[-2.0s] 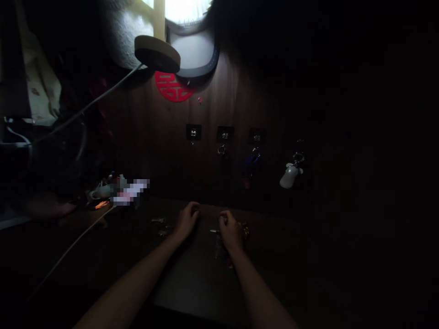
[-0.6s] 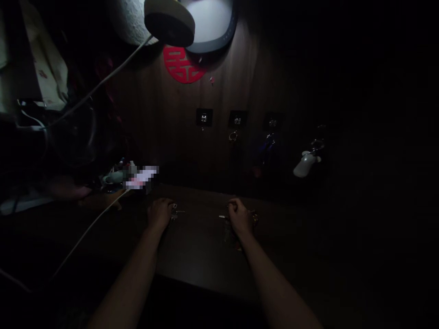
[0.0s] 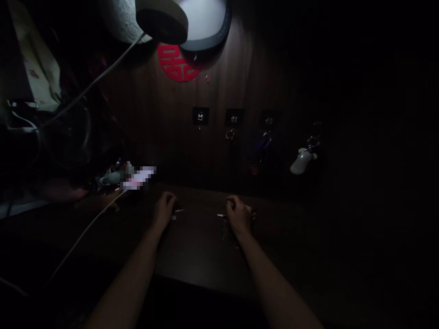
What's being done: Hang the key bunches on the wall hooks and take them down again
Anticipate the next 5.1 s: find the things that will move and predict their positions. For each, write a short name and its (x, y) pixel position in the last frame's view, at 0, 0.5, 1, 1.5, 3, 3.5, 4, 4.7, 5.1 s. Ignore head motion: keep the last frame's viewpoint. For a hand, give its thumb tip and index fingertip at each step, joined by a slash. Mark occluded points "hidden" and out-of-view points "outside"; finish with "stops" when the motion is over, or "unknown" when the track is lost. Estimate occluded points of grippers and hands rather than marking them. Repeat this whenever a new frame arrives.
small silver key bunch: (184, 208) (198, 207) (204, 211) (205, 214) (230, 182) (231, 134) (230, 139) stops
left hand: (175, 197)/(175, 198) (195, 198)/(193, 200) (203, 205)/(202, 207) (202, 204)/(202, 205) (202, 217)/(204, 218) stops
right hand: (229, 202)/(226, 200) (213, 207)/(209, 204) (204, 213)/(205, 211) (211, 205)/(209, 208) (233, 175)/(233, 178) (236, 126)/(236, 129) (234, 133)/(236, 138) (233, 185)/(232, 186) (234, 202)/(232, 203)

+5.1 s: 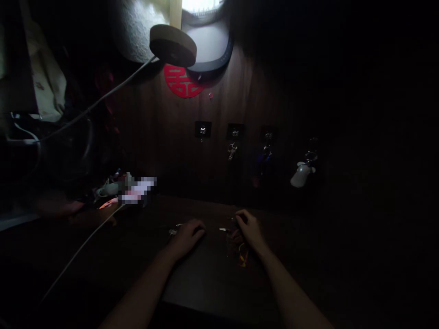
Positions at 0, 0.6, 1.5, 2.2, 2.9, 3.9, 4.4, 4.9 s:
small silver key bunch: (174, 230) (174, 230) (191, 233) (200, 232) (201, 229) (208, 227) stops
left hand: (204, 231)/(207, 232) (175, 216)/(174, 223) (193, 221)/(193, 223) (202, 222)/(199, 223) (203, 220)/(203, 222) (206, 227)/(209, 228) (203, 223)/(205, 220) (206, 217)/(206, 218)
right hand: (237, 216)/(234, 217) (236, 220)/(231, 219) (238, 212)/(234, 209) (205, 233)/(204, 226) (211, 224)/(205, 223) (212, 224)/(207, 220) (212, 222)/(210, 225) (227, 212)/(223, 214)

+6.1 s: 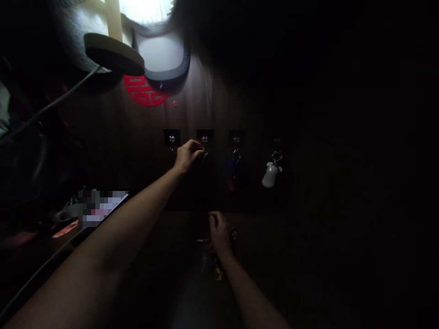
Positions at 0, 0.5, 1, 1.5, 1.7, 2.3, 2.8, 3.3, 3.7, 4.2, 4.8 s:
dark strap keychain: hidden hidden hidden hidden hidden (204, 233) (197, 232) (193, 233) (191, 229) (188, 224) (191, 226)
keys with yellow cord loop: (202, 241) (202, 241) (202, 241) (202, 241) (198, 246) (178, 267) (164, 270) stops
braided charm with bells and colorful tassels: (219, 267) (219, 267) (219, 267) (219, 267) (219, 267) (219, 267) (194, 280) (198, 290) stops
brown leather strap keychain: hidden hidden hidden (213, 245) (213, 244) (189, 248) hidden hidden hidden (178, 256) (178, 256)
left hand: (204, 152)/(202, 148) (204, 154)/(203, 151) (194, 186)/(194, 180) (190, 229)/(196, 223) (210, 252)/(217, 238) (187, 236)/(187, 244) (190, 242)/(191, 240) (188, 234)/(191, 238) (188, 234)/(194, 230) (186, 231)/(186, 228) (187, 231)/(191, 227)
right hand: (212, 217)/(208, 216) (212, 217)/(208, 217) (215, 214)/(211, 214) (233, 210)/(230, 209) (237, 211)/(235, 209) (219, 220)/(218, 220) (202, 230)/(197, 227) (199, 234)/(197, 232) (197, 228)/(193, 227) (195, 226)/(193, 223) (197, 224)/(193, 224)

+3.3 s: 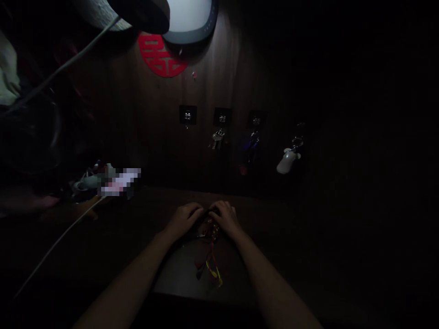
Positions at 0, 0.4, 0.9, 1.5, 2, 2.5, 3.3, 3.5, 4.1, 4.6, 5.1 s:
dark strap keychain: (206, 210) (205, 206) (202, 201) (206, 203) (188, 182) (186, 132) (187, 138) stops
keys with yellow cord loop: (187, 238) (187, 238) (187, 238) (187, 238) (187, 238) (187, 238) (187, 238) (187, 238) (187, 238) (187, 238) (193, 230)
brown leather strap keychain: hidden hidden (200, 226) (200, 226) (200, 226) (200, 226) (200, 226) (200, 226) (200, 226) (204, 219) (203, 215)
left hand: (202, 211)/(204, 215) (201, 210)/(206, 207) (199, 208)/(199, 205) (201, 207)/(204, 205) (190, 177)/(191, 174) (187, 132)/(186, 133) (188, 144)/(187, 143) (185, 159)/(185, 157) (204, 215)/(205, 210) (201, 218)/(204, 216) (198, 212)/(200, 210)
right hand: (211, 212)/(209, 210) (210, 206)/(206, 205) (209, 204)/(207, 201) (211, 202)/(207, 202) (212, 201)/(210, 195) stops

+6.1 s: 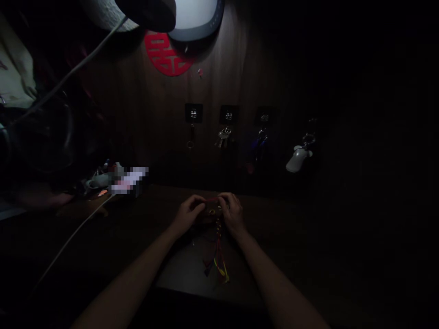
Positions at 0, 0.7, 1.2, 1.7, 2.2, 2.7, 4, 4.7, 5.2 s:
red cord keychain: (212, 200) (213, 206) (198, 193) (188, 180) (191, 149) (193, 130) (193, 135) stops
keys with yellow cord loop: (193, 239) (193, 239) (193, 239) (193, 239) (193, 239) (193, 239) (193, 239) (193, 239) (199, 226)
brown leather strap keychain: (205, 218) (205, 218) (205, 218) (205, 218) (205, 218) (205, 218) (205, 218) (207, 217) (201, 203)
left hand: (205, 205)/(206, 203) (208, 209)/(209, 210) (196, 195)/(195, 196) (188, 179)/(184, 178) (191, 147)/(188, 146) (193, 130)/(190, 130) (191, 184)/(188, 183) (209, 222)/(212, 214) (195, 202)/(197, 201)
right hand: (221, 198)/(217, 199) (219, 198)/(218, 206) (223, 196)/(221, 203) (224, 196)/(222, 203) (224, 196)/(221, 204) (223, 197)/(221, 203) (225, 196)/(222, 202) (234, 198)/(232, 201) (231, 202)/(227, 202)

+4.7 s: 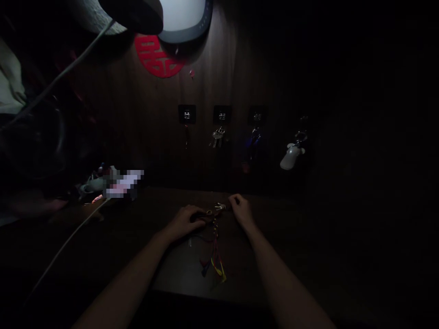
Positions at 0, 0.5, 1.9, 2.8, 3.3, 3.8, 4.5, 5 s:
keys with yellow cord loop: (190, 239) (194, 227) (195, 225) (190, 214) (183, 212) (182, 204) (192, 186) (183, 156)
brown leather strap keychain: (202, 218) (196, 204) hidden hidden hidden hidden hidden (193, 216)
left hand: (205, 222)/(208, 215) (191, 203)/(194, 202) (194, 208)/(198, 206) (195, 196)/(197, 196) (182, 190)/(183, 191) (176, 179)/(178, 178) (188, 177)/(190, 175) (184, 155)/(183, 151)
right hand: (230, 197)/(228, 200) (227, 202)/(223, 202) (210, 213)/(207, 213) (213, 200)/(210, 194) (211, 202)/(207, 199) (211, 203)/(207, 201) (193, 229)/(185, 218) (200, 215)/(197, 216)

